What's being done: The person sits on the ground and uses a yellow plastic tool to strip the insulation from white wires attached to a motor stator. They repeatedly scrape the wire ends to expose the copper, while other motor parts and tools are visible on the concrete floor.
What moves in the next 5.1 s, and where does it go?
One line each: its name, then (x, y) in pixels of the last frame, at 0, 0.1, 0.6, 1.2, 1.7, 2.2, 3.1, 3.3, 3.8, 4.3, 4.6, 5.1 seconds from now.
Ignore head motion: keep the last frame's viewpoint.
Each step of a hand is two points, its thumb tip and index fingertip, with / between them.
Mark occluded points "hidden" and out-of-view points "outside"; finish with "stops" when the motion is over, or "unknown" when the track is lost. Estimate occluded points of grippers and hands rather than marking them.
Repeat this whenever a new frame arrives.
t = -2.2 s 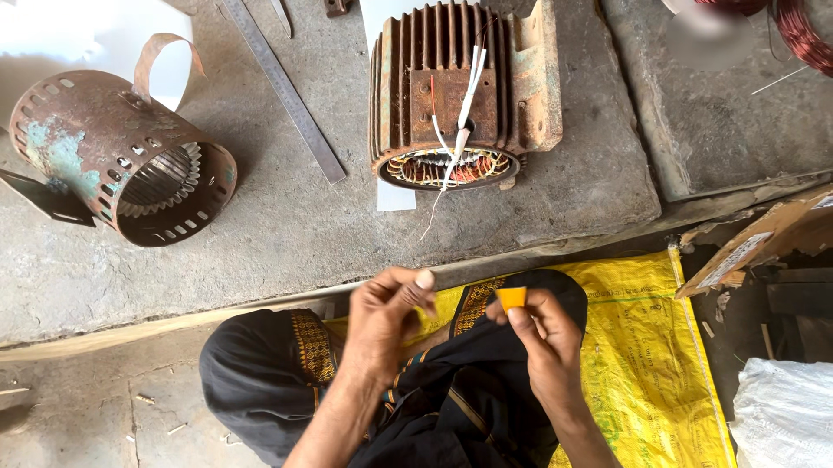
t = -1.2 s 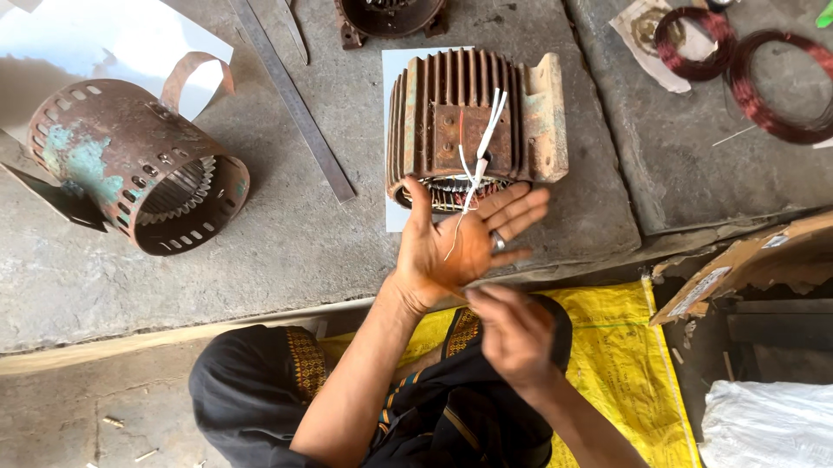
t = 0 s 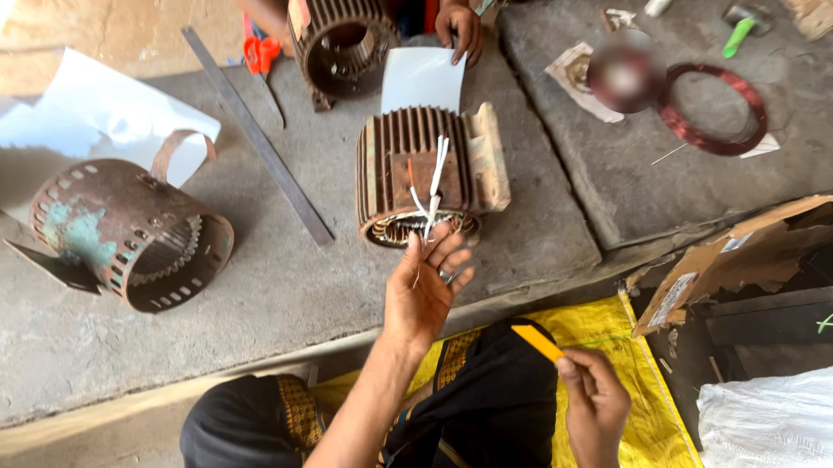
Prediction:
yellow plastic stripping tool: (541, 344) (541, 345) (518, 350) (521, 365) (539, 315) (447, 289) (537, 286) (536, 291) (547, 296) (549, 311) (507, 285) (512, 242)
white stator lead wires: (428, 229) (428, 225) (427, 219) (435, 218) (432, 228) (448, 232) (439, 231) (445, 231) (447, 236) (445, 233) (443, 226) (446, 226)
left hand: (411, 237)/(447, 231) (414, 238)/(442, 233) (430, 241)/(440, 242) (443, 239)/(452, 254) (420, 254)/(435, 251) (446, 264)/(452, 254) (430, 248)/(451, 238) (439, 253)/(456, 252) (433, 256)/(451, 255) (442, 242)/(454, 251) (451, 243)/(460, 250) (457, 242)/(461, 250)
right hand: (562, 363)/(562, 354) (559, 369)/(561, 360) (540, 365)/(540, 358) (541, 383)/(537, 376) (500, 314)/(511, 292) (481, 253)/(467, 245) (497, 286)/(486, 278) (499, 294)/(489, 286) (508, 300)/(497, 293) (512, 317)/(501, 309) (479, 289)/(462, 283) (474, 261)/(470, 264)

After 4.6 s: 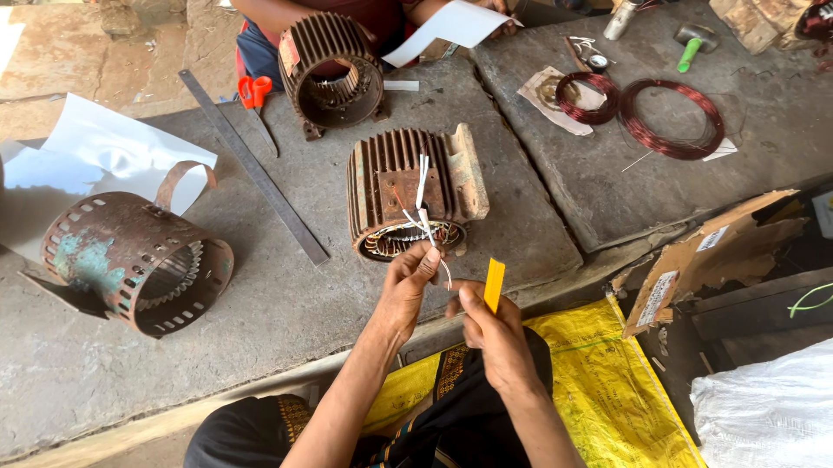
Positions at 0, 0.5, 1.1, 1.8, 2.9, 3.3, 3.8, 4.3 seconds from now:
yellow plastic stripping tool: (493, 287) (496, 247) (505, 222) (507, 225) (471, 171) (481, 277) (479, 268) (476, 260)
white stator lead wires: (431, 238) (432, 238) (445, 227) (433, 228) (444, 238) (441, 245) (437, 244) (445, 241)
left hand: (439, 252)/(447, 258) (444, 251)/(449, 258) (411, 221)/(409, 218) (400, 264)/(419, 248) (461, 256)/(464, 249) (450, 271)/(453, 268) (444, 268)/(446, 272) (436, 270)/(441, 263)
right hand: (468, 293)/(452, 289) (462, 268)/(459, 271) (480, 240)/(477, 236) (481, 237)/(479, 229) (477, 183)/(473, 165) (457, 284)/(459, 280) (453, 275)/(453, 282) (462, 272)/(460, 277)

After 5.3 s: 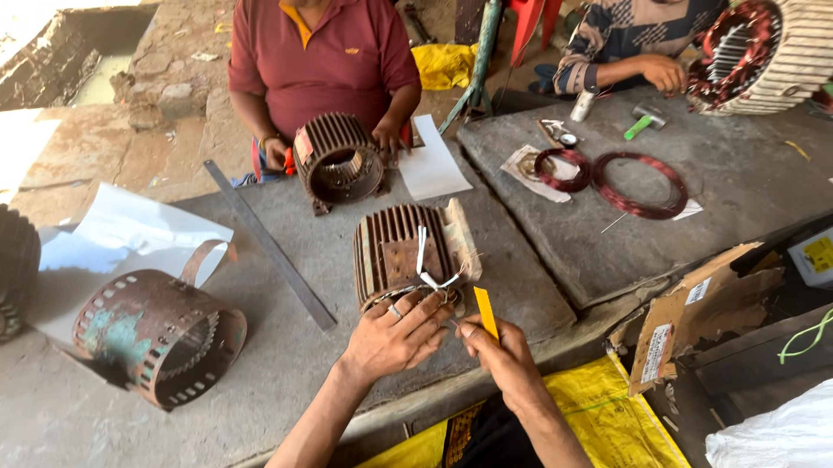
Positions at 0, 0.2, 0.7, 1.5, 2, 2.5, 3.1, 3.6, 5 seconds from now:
yellow plastic stripping tool: (487, 315) (486, 313) (490, 302) (438, 343) (476, 374) (431, 324) (484, 342) (474, 335) (458, 310)
white stator lead wires: (441, 292) (435, 290) (431, 281) (431, 293) (415, 308) (428, 296) (424, 298) (428, 298) (435, 296)
left hand: (438, 330)/(448, 307) (440, 328)/(448, 307) (443, 301)/(447, 300) (422, 316)/(432, 310) (410, 288)/(451, 283) (410, 271)/(463, 267) (427, 305)/(460, 293) (390, 326)/(394, 288) (433, 303)/(433, 297)
right hand: (467, 328)/(458, 336) (467, 326)/(458, 332) (467, 318)/(459, 325) (430, 341)/(427, 336) (489, 377)/(484, 368) (465, 316)/(449, 310) (488, 351)/(488, 337) (439, 378)/(478, 313) (455, 317)/(462, 309)

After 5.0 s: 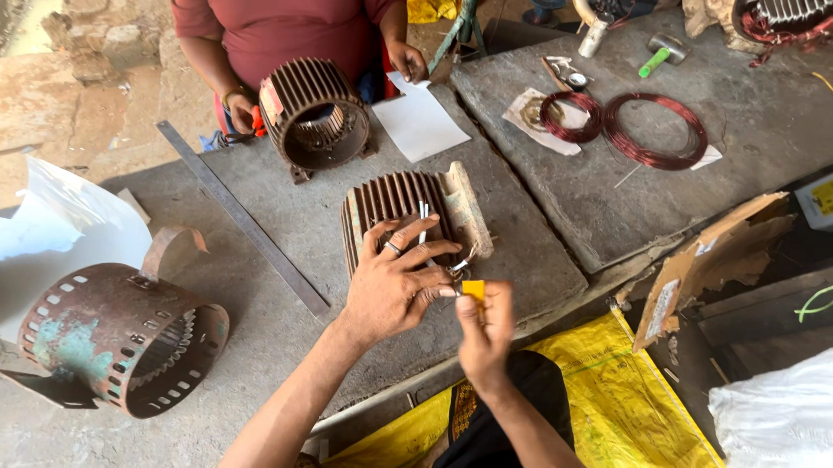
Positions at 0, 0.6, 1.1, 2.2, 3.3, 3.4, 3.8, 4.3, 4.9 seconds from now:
yellow plastic stripping tool: (474, 294) (474, 295) (479, 286) (472, 278) (480, 296) (475, 293) (547, 255) (495, 293) (451, 328)
white stator lead wires: (448, 282) (452, 278) (454, 278) (455, 279) (458, 271) (457, 272) (457, 270) (448, 276) (422, 284)
left hand: (446, 290)/(446, 283) (449, 290)/(445, 282) (450, 287)/(446, 281) (450, 289)/(447, 281) (453, 285)/(460, 273) (452, 286)/(458, 274) (445, 288)/(456, 282) (441, 291)/(454, 284) (425, 291)/(448, 275)
right hand: (471, 303)/(478, 293) (451, 310)/(473, 279) (483, 294)/(478, 300) (475, 285)/(475, 276) (475, 299)/(483, 274) (472, 295)/(476, 275) (534, 271)/(531, 267) (480, 298)/(484, 295) (443, 330)/(444, 325)

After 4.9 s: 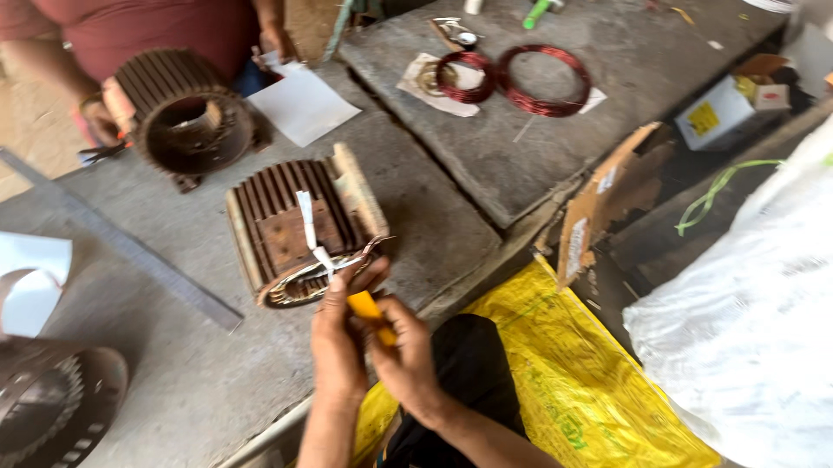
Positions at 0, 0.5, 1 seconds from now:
yellow plastic stripping tool: (370, 313) (393, 291) (368, 314)
left hand: (334, 280)/(362, 259) (321, 263)/(377, 233) (292, 272)/(370, 232)
right hand: (361, 317)/(362, 311) (402, 290)/(396, 279) (397, 300)/(373, 298)

